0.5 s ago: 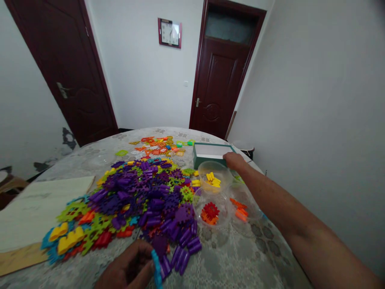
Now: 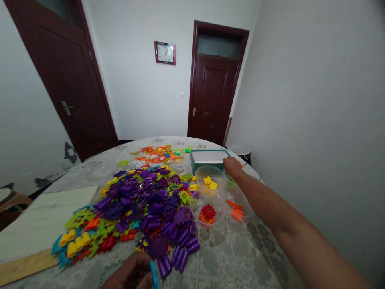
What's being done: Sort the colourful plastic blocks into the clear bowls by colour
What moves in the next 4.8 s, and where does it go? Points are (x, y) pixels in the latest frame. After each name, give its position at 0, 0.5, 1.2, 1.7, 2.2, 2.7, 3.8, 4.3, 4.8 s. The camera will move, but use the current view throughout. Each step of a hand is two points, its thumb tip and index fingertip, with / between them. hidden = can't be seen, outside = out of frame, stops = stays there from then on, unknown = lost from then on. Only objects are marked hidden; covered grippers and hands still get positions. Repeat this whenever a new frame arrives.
light blue ring piece: hidden (174, 265) (258, 211) hidden hidden hidden hidden hidden hidden
handful of purple blocks: (179, 245) (179, 245) (179, 245) (179, 245) (179, 249) (168, 240) (172, 230) (167, 226) (139, 214)
right hand: (223, 167)/(224, 162) (225, 167)/(222, 165) (262, 213)/(256, 207) (221, 235)/(214, 228) (195, 254)/(187, 229) (176, 244)/(169, 227) (173, 238)/(164, 228) stops

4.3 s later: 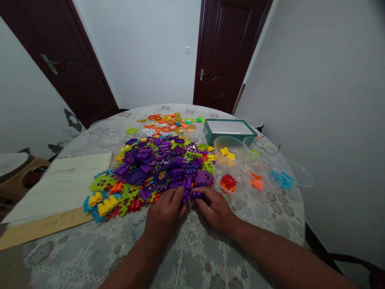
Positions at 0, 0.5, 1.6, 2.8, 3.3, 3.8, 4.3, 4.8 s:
handful of purple blocks: (189, 191) (162, 180) (186, 183) (188, 185) (188, 189) (191, 192) (192, 197) (191, 192)
purple tube block: hidden (196, 195) (220, 167) hidden hidden hidden hidden hidden
purple tube block: hidden hidden hidden (188, 177) (207, 166) (217, 132) hidden hidden
purple tube block: hidden hidden hidden hidden hidden hidden (194, 181) (214, 158)
yellow tube block: hidden hidden (183, 206) (185, 209) (182, 208) (183, 211) (186, 216) (184, 210)
left hand: (180, 200)/(184, 188) (171, 180)/(165, 174) (191, 179)/(186, 172) (194, 179)/(192, 174) (186, 175)/(188, 178) (192, 179)/(193, 181) (198, 182)/(202, 177) (191, 179)/(196, 178)
right hand: (198, 201)/(191, 192) (196, 201)/(190, 193) (219, 169)/(212, 162) (198, 175)/(192, 165) (211, 164)/(207, 161) (225, 135)/(222, 131) (197, 183)/(191, 179) (217, 154)/(214, 154)

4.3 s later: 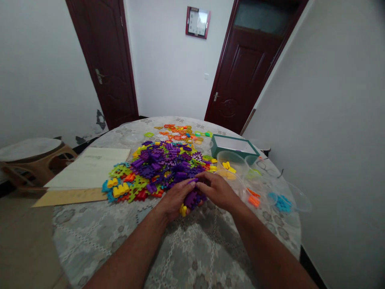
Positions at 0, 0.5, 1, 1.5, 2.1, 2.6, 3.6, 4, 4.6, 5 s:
purple tube block: (195, 181) (216, 166) hidden hidden hidden hidden hidden hidden hidden hidden
purple open gear piece: hidden hidden hidden (200, 182) (220, 186) hidden hidden hidden hidden hidden
purple solid gear piece: hidden hidden hidden hidden hidden hidden (192, 193) (192, 193) (226, 144) hidden
yellow tube block: (183, 210) (182, 206) (183, 204) (182, 205) (182, 204) (183, 204) (185, 208) (185, 208) (182, 201) (184, 200)
left hand: (198, 182)/(202, 180) (193, 180)/(197, 181) (190, 179)/(195, 180) (191, 179)/(196, 181) (187, 184)/(193, 180) (193, 187)/(195, 175) (195, 185)/(199, 175) (194, 183)/(197, 173) (179, 170)/(191, 172) (173, 168)/(190, 171)
right hand: (197, 184)/(193, 180) (219, 163)/(216, 163) (207, 173)/(203, 170) (205, 184)/(202, 180) (224, 178)/(225, 184) (233, 155)/(231, 155) (195, 194)/(190, 186) (196, 194)/(192, 186) (230, 146)/(228, 142) (198, 187)/(192, 184)

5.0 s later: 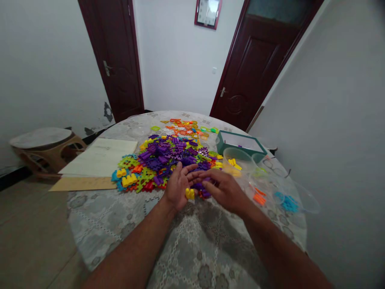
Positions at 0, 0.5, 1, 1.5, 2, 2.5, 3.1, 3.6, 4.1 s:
yellow tube block: (190, 193) (207, 179) hidden hidden hidden hidden hidden hidden hidden
bunch of yellow and blue blocks: (125, 178) (125, 178) (125, 178) (125, 178) (126, 177) (135, 184) (147, 197) (163, 203) (165, 200)
left hand: (181, 162)/(197, 166) (182, 161)/(198, 166) (164, 158)/(179, 162) (145, 165)/(150, 164) (126, 175)/(123, 170) (139, 187)/(137, 184) (158, 202)/(149, 190) (169, 203)/(167, 194) (170, 201)/(169, 191)
right hand: (206, 181)/(199, 178) (211, 181)/(206, 174) (244, 166)/(238, 160) (211, 202)/(200, 201) (194, 215)/(183, 219) unknown

